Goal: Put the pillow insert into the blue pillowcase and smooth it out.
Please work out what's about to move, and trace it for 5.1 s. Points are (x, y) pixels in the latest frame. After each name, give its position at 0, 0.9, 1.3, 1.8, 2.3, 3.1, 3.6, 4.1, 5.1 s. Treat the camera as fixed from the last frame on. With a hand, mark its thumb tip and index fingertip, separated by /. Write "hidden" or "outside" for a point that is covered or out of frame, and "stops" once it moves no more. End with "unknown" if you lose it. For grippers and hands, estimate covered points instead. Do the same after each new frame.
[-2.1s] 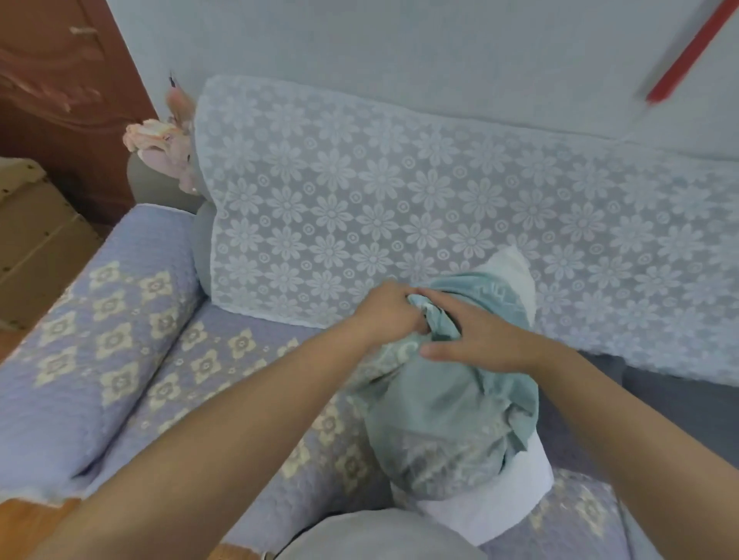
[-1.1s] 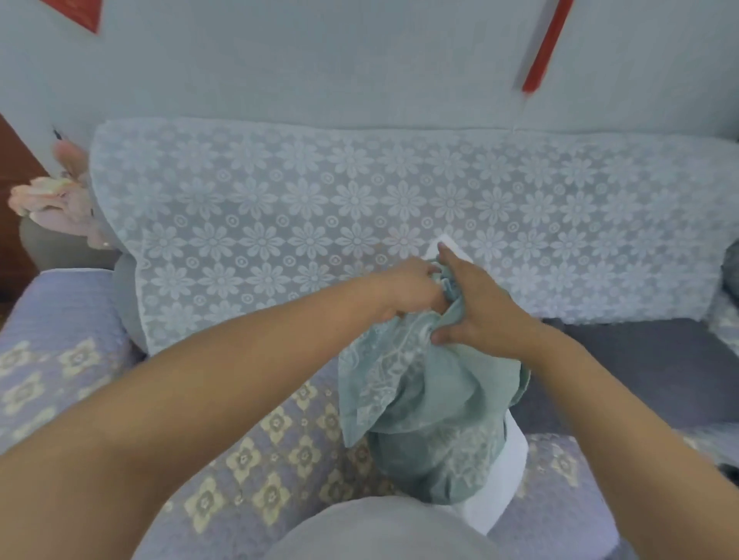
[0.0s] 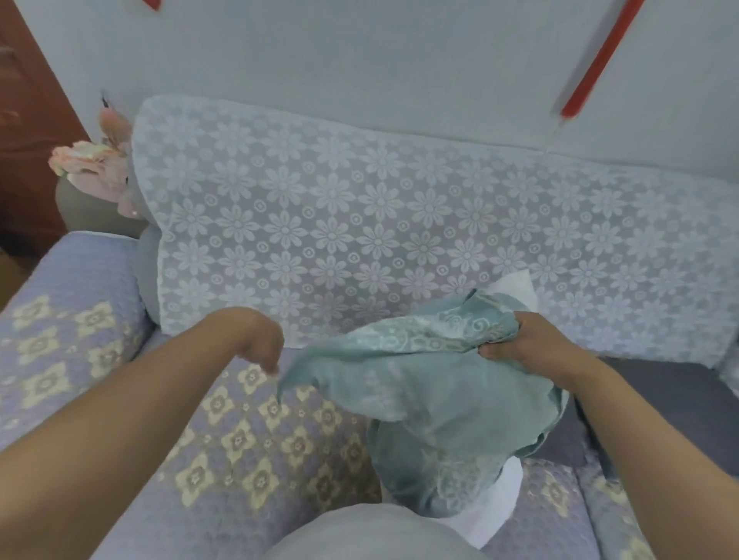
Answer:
light blue pillowcase: (450, 393) (351, 433) (269, 432) (270, 466) (222, 472) (221, 425) (276, 369) (255, 369) (303, 387)
white pillow insert: (491, 496) (441, 435) (390, 451) (384, 444) (399, 438) (407, 427) stops
left hand: (284, 366)/(270, 360) (318, 464)/(307, 476) (324, 413)/(270, 439) (222, 437)/(232, 429) (173, 409)/(182, 415) (236, 383)/(264, 356) (247, 317)/(270, 313) (273, 294)/(260, 290) (291, 321)/(313, 312)
right hand: (478, 354)/(473, 335) (380, 351)/(385, 340) (350, 377)/(351, 384) (409, 374)/(410, 389) (461, 352)/(455, 362) (263, 339)/(249, 320) (303, 338)/(306, 338) (320, 310)/(318, 293) (314, 310)/(308, 314)

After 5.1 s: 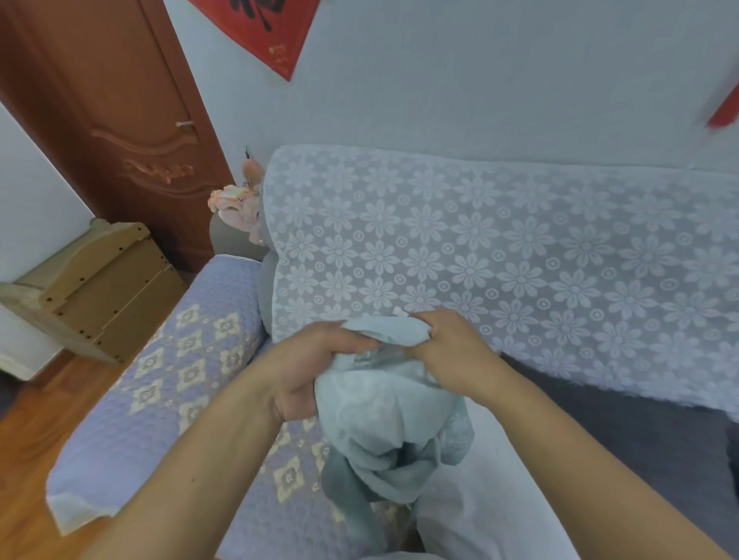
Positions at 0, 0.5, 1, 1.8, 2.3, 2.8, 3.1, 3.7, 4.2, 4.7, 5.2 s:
light blue pillowcase: (387, 416) (371, 420) (319, 439) (272, 419) (287, 403) (314, 498) (345, 495) (310, 484) (312, 477) (331, 481) (390, 495)
white pillow insert: (491, 485) (491, 485) (491, 485) (389, 415) (421, 426) (473, 510) (481, 525) (484, 516) (448, 522) (486, 516) (498, 543)
left hand: (380, 353)/(400, 345) (349, 360)/(367, 352) (300, 390)/(325, 389) (249, 394)/(262, 395) (318, 415)/(315, 422) (314, 483)/(324, 487) (344, 503)/(351, 510) (361, 466)/(371, 456) (370, 490)/(378, 480) (369, 503)/(377, 501) (397, 489)/(390, 469)
right hand: (400, 342)/(395, 345) (374, 363)/(362, 353) (314, 381)/(304, 370) (377, 359)/(402, 351) (373, 451)/(354, 415) (408, 529)/(380, 498) (386, 484)/(391, 468) (392, 468)/(385, 455) (438, 446)/(432, 446) (440, 425)/(444, 444) (468, 426)/(439, 432)

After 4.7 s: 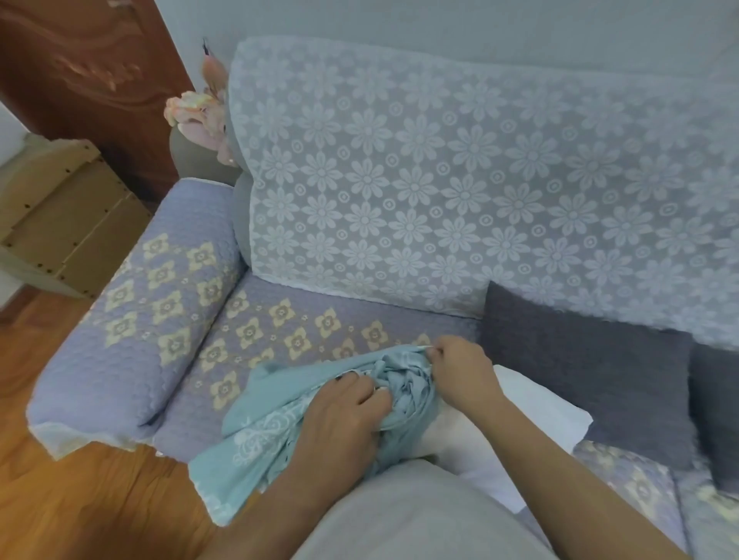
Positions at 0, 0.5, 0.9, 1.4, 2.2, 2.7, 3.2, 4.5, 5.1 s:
light blue pillowcase: (323, 404) (382, 415) (391, 414) (426, 403) (476, 351) (489, 313) (519, 351) (272, 339) (283, 350)
white pillow insert: (497, 433) (504, 458) (528, 471) (613, 468) (524, 465) (487, 430) (494, 460) (308, 355) (308, 355)
left hand: (363, 423)/(372, 420) (392, 409)/(385, 391) (414, 326)/(382, 343) (516, 333)/(496, 325) (346, 299)/(346, 326) (346, 439)/(345, 450) (390, 295)/(400, 305) (300, 436)/(291, 434) (335, 451)/(334, 452)
right hand: (434, 348)/(438, 366) (464, 348)/(434, 355) (511, 378)/(491, 394) (494, 352)/(484, 293) (585, 297)/(585, 291) (613, 262)/(616, 252) (654, 333)/(656, 314) (322, 377)/(322, 347) (335, 358)/(339, 345)

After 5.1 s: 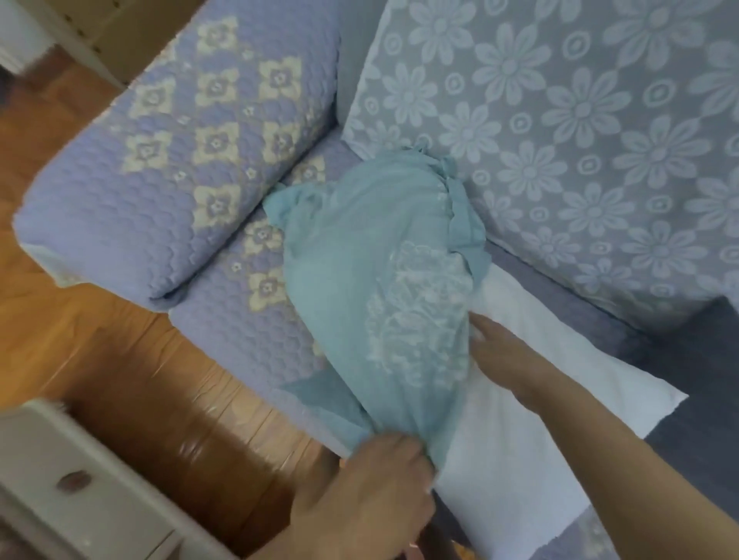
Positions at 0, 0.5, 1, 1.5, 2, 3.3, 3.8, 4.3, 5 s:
light blue pillowcase: (381, 294) (384, 310) (355, 276) (354, 239) (358, 232) (374, 240) (365, 265) (393, 231) (374, 224)
white pillow insert: (514, 421) (514, 421) (514, 421) (384, 359) (420, 342) (445, 350) (437, 376) (422, 357) (442, 334)
left hand: (420, 487)/(413, 480) (442, 463)/(408, 404) (324, 382)/(341, 383) (332, 323)/(281, 284) (361, 269)/(344, 254) (367, 259)/(365, 242) (368, 337)/(394, 337) (353, 254)/(358, 233) (468, 357)/(457, 315)
right hand: (453, 334)/(457, 309) (493, 359)/(494, 353) (362, 420)/(318, 364) (320, 233)/(318, 245) (359, 236)/(353, 237) (417, 227)/(392, 219) (362, 290)/(354, 284) (385, 254)/(381, 248) (340, 213)/(349, 211)

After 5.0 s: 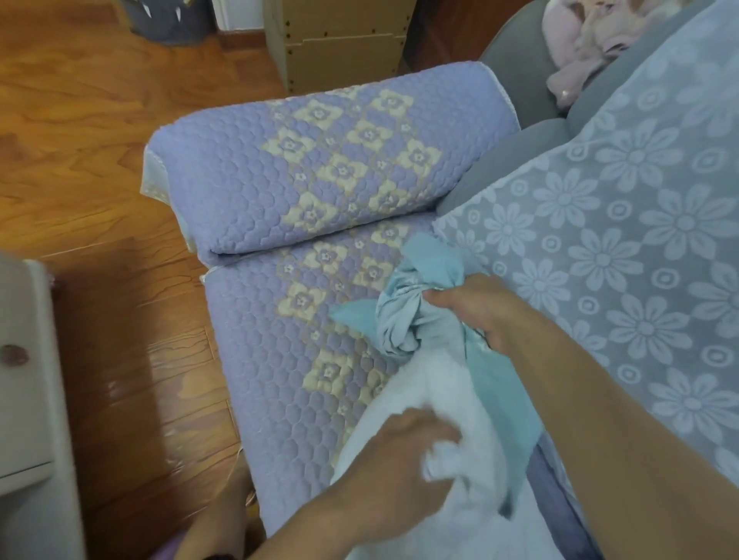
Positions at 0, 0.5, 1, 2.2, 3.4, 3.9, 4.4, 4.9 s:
light blue pillowcase: (433, 312) (453, 330) (438, 331) (461, 345) (448, 347) stops
white pillow insert: (445, 445) (428, 467) (424, 466) (429, 479) (412, 484) (407, 489) (411, 491) (396, 481)
left hand: (459, 481)/(470, 436) (412, 363)/(396, 336) (412, 376)/(391, 358) (423, 371)/(409, 307) (393, 380)/(390, 335) (405, 394)/(394, 385) (411, 400)/(407, 391) (363, 352)/(364, 318)
right hand: (418, 289)/(424, 290) (414, 359)/(413, 348) (439, 342)/(428, 335) (455, 370)/(450, 369) (438, 375)/(438, 344) (432, 363)/(439, 334) (435, 359)/(448, 345) (403, 390)/(415, 387)

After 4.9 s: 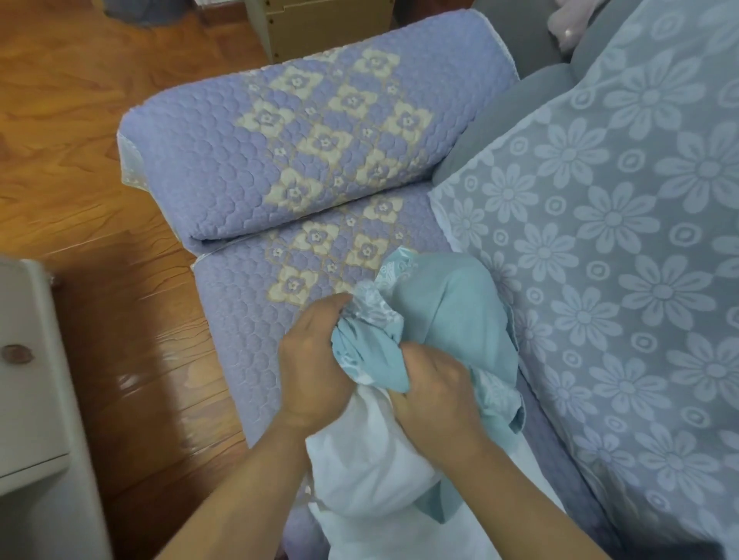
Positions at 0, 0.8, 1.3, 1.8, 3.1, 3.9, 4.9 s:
light blue pillowcase: (433, 323) (435, 321) (435, 349) (416, 388) (365, 386) (366, 385) (356, 397)
white pillow insert: (387, 468) (419, 466) (453, 505) (503, 547) outside stops
left hand: (347, 334)/(345, 297) (354, 354)/(373, 327) (361, 394)/(377, 362) (301, 496)/(357, 455) (295, 557)/outside (259, 406)/(253, 434) (283, 373)/(271, 379)
right hand: (392, 371)/(403, 368) (409, 415)/(396, 396) (366, 397)/(367, 372) (451, 526)/(454, 514) (394, 418)/(430, 385) (386, 498)/(385, 496) (446, 413)/(450, 421)

